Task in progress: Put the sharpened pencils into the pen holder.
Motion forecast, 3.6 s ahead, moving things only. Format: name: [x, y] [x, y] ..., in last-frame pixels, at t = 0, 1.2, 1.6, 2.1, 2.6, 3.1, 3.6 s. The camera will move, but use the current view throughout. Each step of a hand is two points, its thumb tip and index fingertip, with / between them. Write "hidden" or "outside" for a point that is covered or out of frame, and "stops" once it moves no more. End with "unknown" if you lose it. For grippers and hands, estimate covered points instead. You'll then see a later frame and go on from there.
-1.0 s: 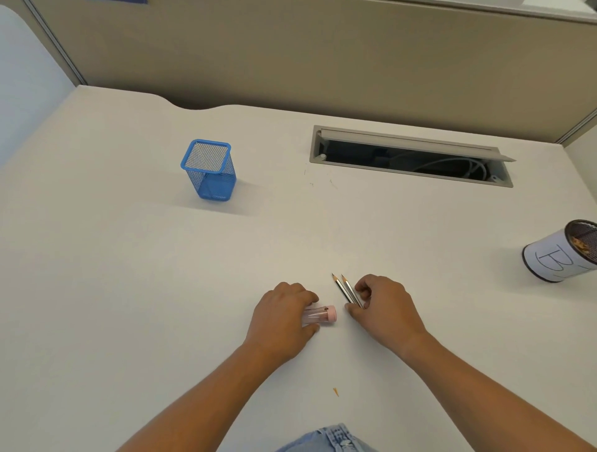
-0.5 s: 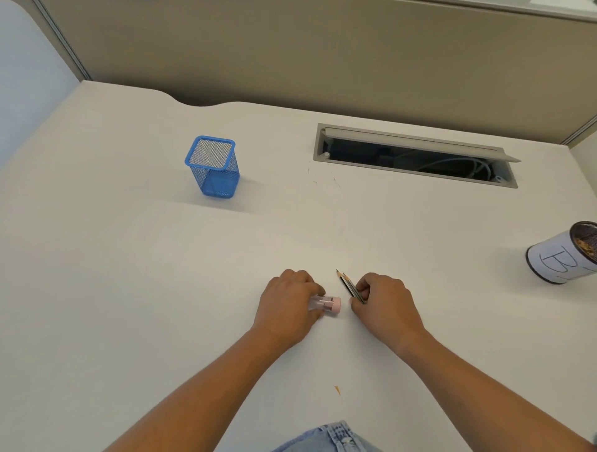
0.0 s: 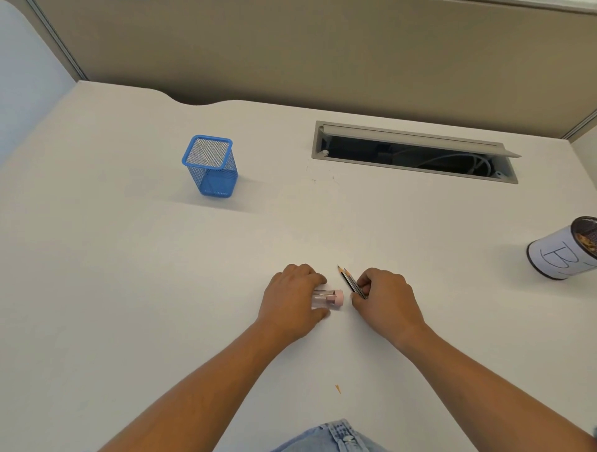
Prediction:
short dark striped pencil: [349, 281] [323, 253] [222, 196] [200, 147] [203, 161] stops
short dark striped pencil: [355, 284] [331, 259] [294, 254] [300, 239] [295, 232] [248, 171] [206, 148]
left hand: [332, 308]/[327, 275] [323, 251]/[325, 250] [221, 185]/[221, 184] [196, 132]/[193, 136] [202, 148]/[195, 144] [205, 230]/[198, 223] [246, 245]/[234, 235]
right hand: [356, 291]/[358, 283] [334, 273]/[335, 274] [294, 265]/[295, 266] [299, 250]/[299, 250] [294, 240]/[293, 239] [246, 168]/[248, 172] [205, 130]/[205, 134]

